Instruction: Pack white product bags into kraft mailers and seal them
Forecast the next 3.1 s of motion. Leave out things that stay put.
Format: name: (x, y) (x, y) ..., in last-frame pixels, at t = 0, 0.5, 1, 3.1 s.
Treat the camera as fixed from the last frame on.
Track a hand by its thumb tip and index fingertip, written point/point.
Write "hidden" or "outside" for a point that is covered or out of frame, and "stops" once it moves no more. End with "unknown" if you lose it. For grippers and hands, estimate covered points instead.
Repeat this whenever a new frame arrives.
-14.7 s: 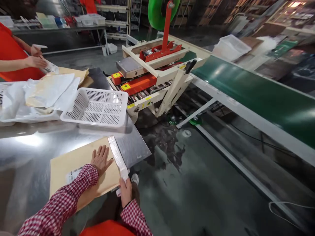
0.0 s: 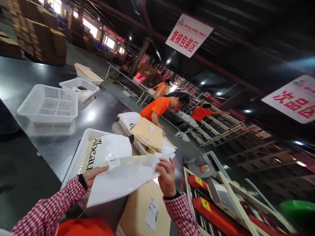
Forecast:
kraft mailer with shipping label: (147, 211) (147, 211) (147, 211) (148, 218)
white product bag with black lettering: (125, 177) (130, 174) (126, 180) outside
left hand: (109, 165)/(115, 169) (116, 191)/(120, 179) (114, 171)/(119, 171) (137, 235)/(136, 234)
right hand: (160, 167)/(156, 170) (142, 174)/(143, 165) (148, 162)/(138, 160) outside

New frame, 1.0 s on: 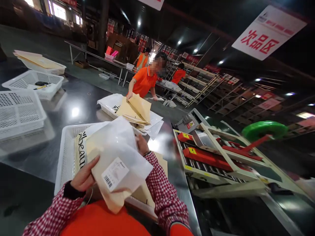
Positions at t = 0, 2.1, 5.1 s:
kraft mailer with shipping label: (150, 184) (150, 179) (170, 198)
white product bag with black lettering: (117, 161) outside hidden
left hand: (103, 158)/(109, 156) (143, 194)/(143, 193) (174, 208)/(182, 201)
right hand: (133, 138)/(124, 139) outside/(203, 215) unknown

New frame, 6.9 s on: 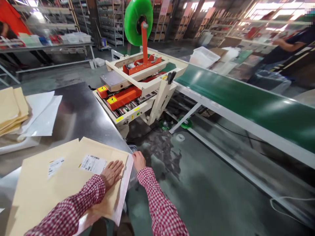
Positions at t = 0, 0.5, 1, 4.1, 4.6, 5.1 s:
kraft mailer with shipping label: (99, 176) (99, 182) (97, 206) hidden hidden hidden
white product bag with black lettering: hidden hidden hidden outside outside (55, 187)
kraft mailer with shipping label: (44, 184) (44, 184) (44, 184) outside outside outside
left hand: (121, 176)/(124, 166) (121, 173)/(124, 163) (122, 171)/(123, 161) outside unknown

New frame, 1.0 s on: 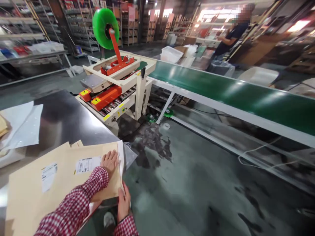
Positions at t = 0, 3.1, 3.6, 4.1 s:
kraft mailer with shipping label: (94, 170) hidden hidden (291, 95)
white product bag with black lettering: hidden outside outside (54, 177)
kraft mailer with shipping label: (37, 187) outside outside outside
left hand: (117, 160)/(117, 153) outside unknown

